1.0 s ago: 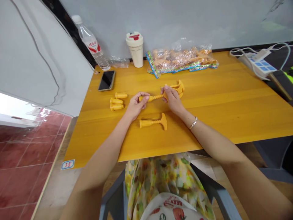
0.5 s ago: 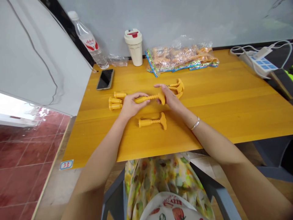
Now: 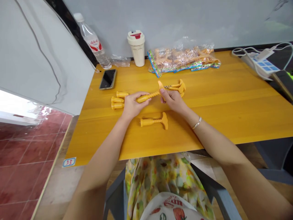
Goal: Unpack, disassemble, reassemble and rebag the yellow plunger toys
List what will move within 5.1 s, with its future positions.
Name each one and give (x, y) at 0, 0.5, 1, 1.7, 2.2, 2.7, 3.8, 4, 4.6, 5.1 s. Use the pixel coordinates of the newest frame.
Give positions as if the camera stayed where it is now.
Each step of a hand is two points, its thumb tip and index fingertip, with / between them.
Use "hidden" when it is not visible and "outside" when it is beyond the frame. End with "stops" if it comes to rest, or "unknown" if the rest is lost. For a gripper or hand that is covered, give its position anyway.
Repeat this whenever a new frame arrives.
yellow T-handled plunger toy: (151, 96) (151, 96) (157, 100) (155, 108) stops
yellow T-handled plunger toy: hidden hidden hidden hidden hidden (161, 90) (160, 91) (159, 91) (155, 95) (155, 96)
yellow ribbed sleeve: (118, 106) (118, 106) (118, 106) hidden hidden (140, 92) (139, 94) (141, 94) (143, 96) (143, 96)
left hand: (150, 99)/(150, 96) (149, 99)/(149, 96) (153, 102)/(152, 100) (131, 97)/(126, 88) (138, 92)/(141, 88) (140, 89)/(139, 82) (141, 96)/(141, 91) (143, 97)/(143, 92) (146, 98)/(145, 93) (150, 98)/(150, 95)
right hand: (160, 88)/(160, 102) (157, 95)/(157, 91) (161, 85)/(164, 101) (166, 92)/(172, 82) (160, 91)/(162, 83) (164, 85)/(162, 80) (166, 93)/(165, 90) (165, 93)/(164, 90) (165, 94)/(157, 90) (157, 93)/(158, 103)

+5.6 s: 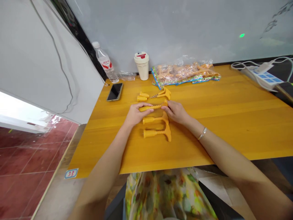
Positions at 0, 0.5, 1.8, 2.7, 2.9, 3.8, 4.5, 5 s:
yellow T-handled plunger toy: (157, 107) (155, 105) (159, 109) (156, 114) (156, 117) stops
yellow T-handled plunger toy: (164, 95) (164, 95) (164, 95) (164, 95) (164, 95) (161, 103) (161, 101) (155, 107)
yellow ribbed sleeve: (146, 108) (144, 107) (149, 111) (148, 114) (148, 120) stops
yellow ribbed sleeve: (142, 98) (142, 98) (142, 98) (142, 98) (142, 98) (143, 101) (145, 102) (145, 107)
left hand: (153, 110)/(152, 107) (151, 108)/(150, 105) (156, 111)/(155, 108) (155, 116)/(153, 115) (153, 111)/(151, 113) (144, 104)/(141, 101) (146, 106)/(143, 102) (152, 110)/(151, 106)
right hand: (160, 105)/(164, 111) (165, 102)/(159, 98) (160, 101)/(165, 114) (159, 115)/(159, 116) (167, 103)/(162, 99) (164, 106)/(160, 101) (166, 102)/(163, 100) (160, 107)/(155, 105)

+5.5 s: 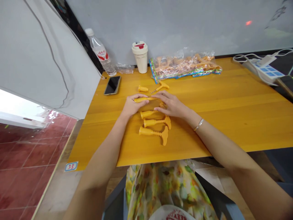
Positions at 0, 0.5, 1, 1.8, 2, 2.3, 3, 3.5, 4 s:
yellow T-handled plunger toy: (152, 98) (157, 100) (155, 98) (154, 99) (156, 99) (153, 96) (156, 97) (152, 103) (153, 107)
yellow ribbed sleeve: (141, 100) (144, 100) (144, 101) (143, 100) (144, 101) (142, 99) (146, 99) (143, 103) (145, 108)
left hand: (150, 101)/(148, 98) (152, 101)/(150, 98) (152, 102)/(150, 98) (152, 101)/(150, 98) (153, 102)/(152, 99) (150, 100)/(149, 97) (152, 100)/(150, 96) (150, 105)/(149, 102) (144, 88)/(144, 83)
right hand: (155, 106)/(151, 98) (162, 90)/(157, 95) (160, 92)/(162, 102) (156, 97)/(159, 102) (162, 87)/(162, 106) (159, 95)/(157, 92) (161, 90)/(162, 104) (161, 114)/(158, 116) (165, 89)/(161, 81)

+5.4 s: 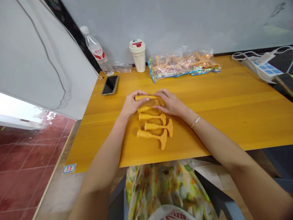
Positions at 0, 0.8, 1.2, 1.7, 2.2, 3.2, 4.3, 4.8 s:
yellow T-handled plunger toy: (153, 97) (155, 97) (157, 98) (155, 95) (157, 99) (159, 98) (157, 95) (147, 91)
left hand: (150, 99)/(147, 96) (152, 99)/(149, 97) (155, 99)/(153, 98) (150, 95)/(149, 94) (156, 99)/(154, 98) (154, 97)/(151, 96) (149, 92)/(144, 93) (136, 88)/(133, 93)
right hand: (155, 104)/(152, 96) (164, 90)/(155, 87) (163, 87)/(163, 103) (157, 96)/(156, 89) (160, 89)/(163, 104) (160, 88)/(162, 106) (165, 84)/(165, 101) (159, 96)/(157, 95)

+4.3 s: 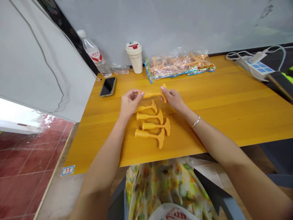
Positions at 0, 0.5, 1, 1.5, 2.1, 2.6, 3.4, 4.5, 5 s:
yellow T-handled plunger toy: (156, 126) (156, 126) (156, 126) (156, 126) (156, 126) (147, 118) (154, 115) stops
yellow T-handled plunger toy: (151, 116) (151, 116) (151, 116) (151, 116) (146, 108) (149, 108) stops
yellow T-handled plunger toy: (148, 108) (148, 108) (146, 108) (148, 103) stops
yellow T-handled plunger toy: (154, 95) (144, 91) (145, 95) (148, 94) stops
yellow ribbed sleeve: (142, 116) (142, 116) (142, 116) (142, 116) (143, 108) stops
yellow ribbed sleeve: (140, 108) (140, 108) (138, 109) (141, 103) stops
yellow ribbed sleeve: (144, 96) (136, 94) (139, 96) (142, 96) stops
left hand: (145, 92)/(141, 93) (133, 89)/(131, 94) (137, 92)/(134, 95) unknown
right hand: (160, 84)/(162, 101) (156, 96)/(154, 95) (152, 109)/(148, 106) (153, 103)/(150, 100) (146, 119)/(144, 110) (144, 129)/(142, 117) (163, 95)/(164, 88) (171, 89)/(169, 84) (176, 67)/(175, 66)

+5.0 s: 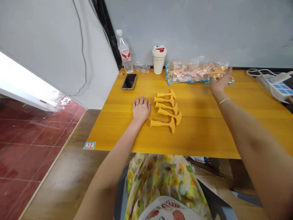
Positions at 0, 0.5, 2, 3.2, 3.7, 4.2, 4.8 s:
yellow T-handled plunger toy: (163, 124) (163, 124) (163, 124) (163, 124) (163, 124) (163, 124) (165, 131)
empty clear plastic bag: (190, 72) hidden (175, 83) (163, 86) (150, 94) (126, 108) (129, 124)
left hand: (150, 104)/(148, 98) (153, 104)/(149, 96) (144, 95)/(142, 94) (148, 99)/(144, 97) (127, 90)/(132, 91) (110, 105)/(111, 106) (144, 143)/(125, 122)

